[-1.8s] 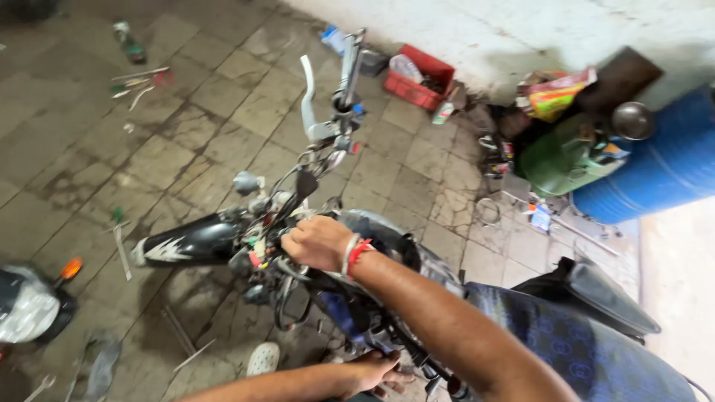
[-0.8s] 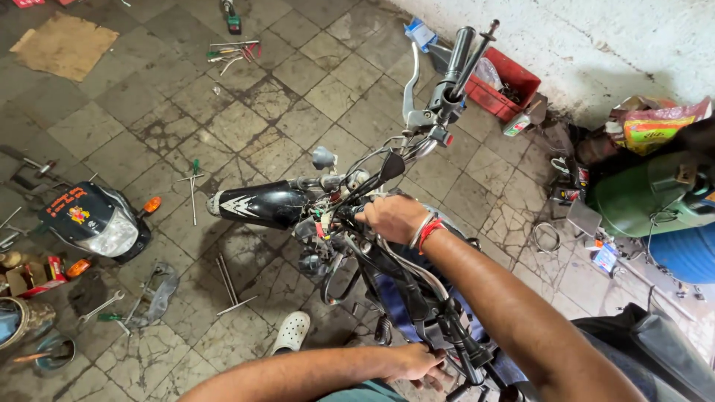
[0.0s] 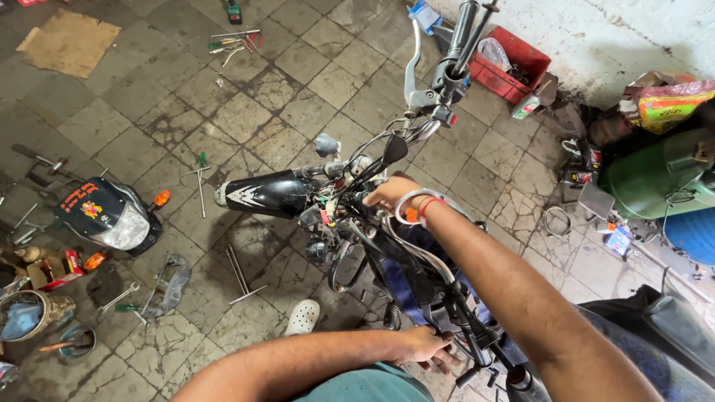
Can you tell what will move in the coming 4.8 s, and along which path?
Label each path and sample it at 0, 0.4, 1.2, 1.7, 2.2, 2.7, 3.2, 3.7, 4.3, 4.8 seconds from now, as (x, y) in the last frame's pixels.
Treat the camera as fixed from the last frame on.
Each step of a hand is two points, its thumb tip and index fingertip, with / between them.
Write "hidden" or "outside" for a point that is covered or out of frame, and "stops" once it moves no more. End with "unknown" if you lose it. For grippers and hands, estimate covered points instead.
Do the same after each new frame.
black motorcycle: (380, 241) (384, 244) (381, 232) (376, 236) (379, 237) (379, 236) (380, 234) (377, 231) (378, 229) (376, 222)
left hand: (453, 335)/(447, 353) (451, 335)/(448, 355) (453, 342)/(433, 373) (480, 342)/(450, 328) (472, 342)/(466, 349) (481, 342)/(475, 348) (462, 330)/(464, 342) (469, 339)/(466, 334) (473, 325)/(472, 319) (437, 335)/(437, 346)
right hand: (361, 201)/(379, 208) (365, 210)/(387, 201) (361, 190)/(373, 195) (361, 196)/(376, 203) (374, 205)/(376, 197) (375, 205)/(377, 198) (368, 203)/(377, 196) (365, 193)/(372, 193) (358, 194)/(373, 193) (359, 177)/(376, 184)

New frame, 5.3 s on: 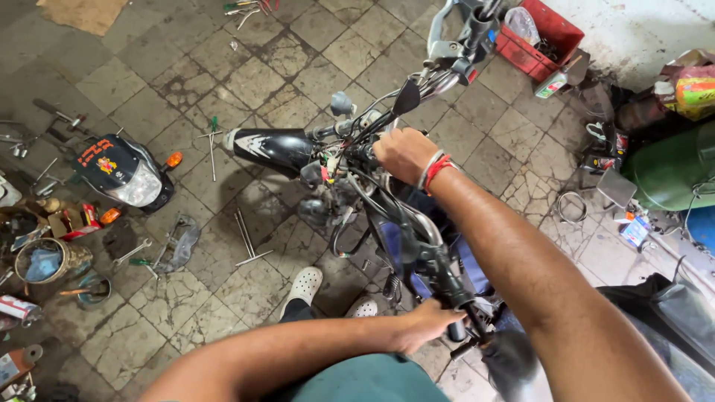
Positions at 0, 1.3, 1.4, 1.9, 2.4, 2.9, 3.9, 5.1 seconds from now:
black motorcycle: (382, 194) (399, 188) (397, 186) (403, 188) (406, 185) (420, 159) (435, 151) (436, 168)
left hand: (464, 312)/(468, 317) (332, 231)/(333, 211) (327, 224)/(325, 204) (327, 207)/(315, 176) (341, 194)/(321, 148) (316, 183)/(293, 137) (351, 194)/(326, 150) (338, 208)/(310, 183)
right hand: (385, 155)/(391, 154) (407, 117)/(411, 143) (405, 118)/(407, 145) (407, 122)/(405, 149) (408, 129)/(417, 137) (525, 162)/(558, 164) (510, 186)/(532, 170) (518, 222)/(533, 196)

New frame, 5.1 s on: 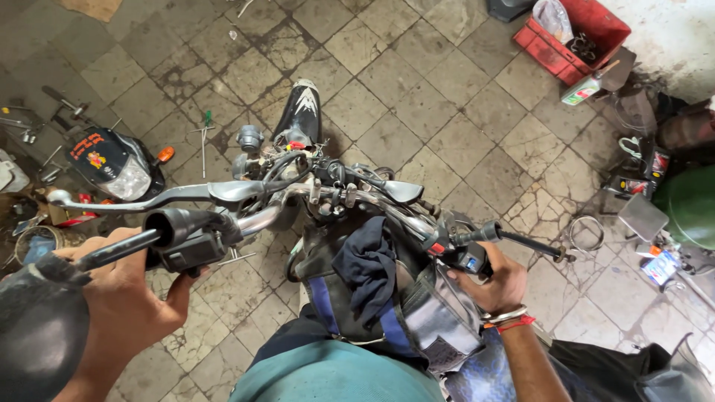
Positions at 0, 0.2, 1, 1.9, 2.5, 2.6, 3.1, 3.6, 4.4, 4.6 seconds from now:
black motorcycle: (338, 218) (337, 219) (326, 220) (326, 220) (330, 217) (331, 218) (344, 206) (341, 207) (293, 241) (336, 201)
left hand: (198, 267)/(158, 246) (198, 268)/(162, 238) (179, 269)/(148, 226) (193, 279)/(140, 212) (199, 277)/(151, 228) (194, 270)/(149, 222) (214, 236)/(169, 178) (221, 225)/(174, 197) (235, 244)/(171, 184) (241, 259)/(234, 238)
right hand: (449, 272)/(470, 245) (453, 270)/(470, 247) (447, 270)/(471, 237) (445, 271)/(470, 238) (443, 263)/(469, 231) (444, 260)/(469, 228) (449, 248)/(473, 220) (453, 248)/(480, 221) (358, 196)/(374, 185) (354, 138)/(377, 138)

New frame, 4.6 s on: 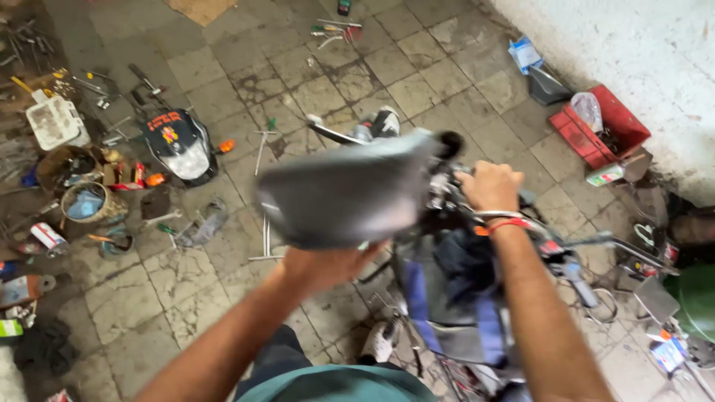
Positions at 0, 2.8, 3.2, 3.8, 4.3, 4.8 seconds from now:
black motorcycle: (447, 218) hidden (426, 289) (402, 238) (399, 214) (399, 214)
grey twin-dial instrument cluster: hidden (306, 178) (306, 178) (306, 178) (306, 178) (334, 226)
left hand: (379, 244)/(373, 227) outside (311, 127)/(304, 136) (346, 90)/(347, 89) (376, 108)/(377, 107) (349, 157)/(350, 157)

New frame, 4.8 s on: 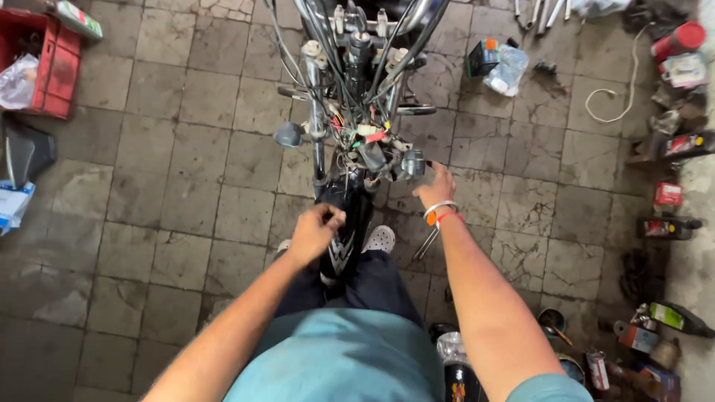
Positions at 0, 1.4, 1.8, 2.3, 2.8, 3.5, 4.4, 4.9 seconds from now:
grey twin-dial instrument cluster: (410, 166) (499, 107) (455, 188) (380, 197) (362, 218) (427, 212) (443, 216) (453, 212)
wiring bundle with red connector: (372, 136) (372, 136) (372, 136) (372, 136) (372, 136) (372, 136) (398, 147) (398, 141)
left hand: (341, 215)/(338, 219) (420, 178)/(411, 177) (441, 199)/(422, 189) (360, 226)/(370, 197) (311, 221)/(355, 187) (351, 189)/(362, 190) (401, 155)/(406, 158) (407, 155)/(392, 139)
right hand: (417, 192)/(434, 164) (476, 127)/(502, 101) (422, 215)/(451, 179) (337, 234)/(358, 188) (419, 207)/(406, 205) (457, 214)/(434, 193) (478, 228)/(460, 198) (490, 221)/(470, 197)

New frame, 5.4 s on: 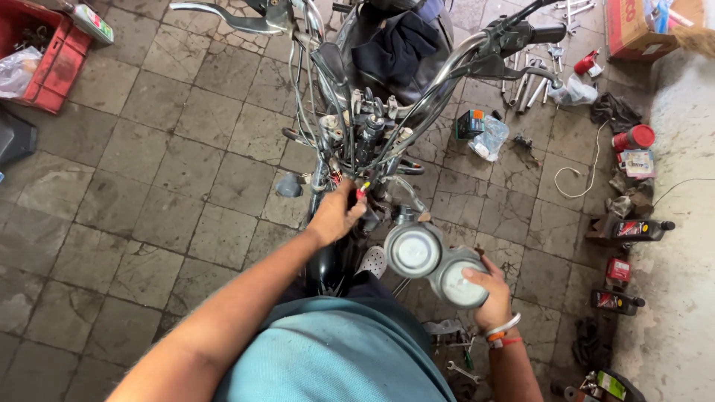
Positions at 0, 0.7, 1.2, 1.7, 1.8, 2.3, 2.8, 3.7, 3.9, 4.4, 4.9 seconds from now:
grey twin-dial instrument cluster: (438, 265) (464, 241) (468, 245) (465, 244) (461, 246) (427, 283) (430, 252) (432, 228) (415, 238) (422, 233) (428, 239)
wiring bundle with red connector: (361, 193) (344, 190) (346, 210) (350, 211) (347, 210) (342, 196) (341, 196) (356, 206) (353, 203) (379, 211) (365, 214)
left hand: (362, 203)/(355, 192) (336, 200)/(327, 192) (343, 232)/(352, 219) (334, 246)/(345, 215) (332, 241)/(343, 212) (347, 200)/(337, 201) (347, 201)/(345, 191) (362, 184)/(367, 205) (356, 190)/(364, 204) (393, 220)/(384, 214) (359, 208)/(344, 185)
right hand: (469, 272)/(463, 250) (503, 252)/(485, 238) (508, 260)/(485, 244) (505, 258)/(478, 239) (500, 265)/(472, 250) (465, 279)/(439, 256) (466, 257)/(453, 239) (463, 241)/(459, 229) (434, 250)/(444, 230) (444, 246)/(447, 234) (458, 250)/(452, 239)

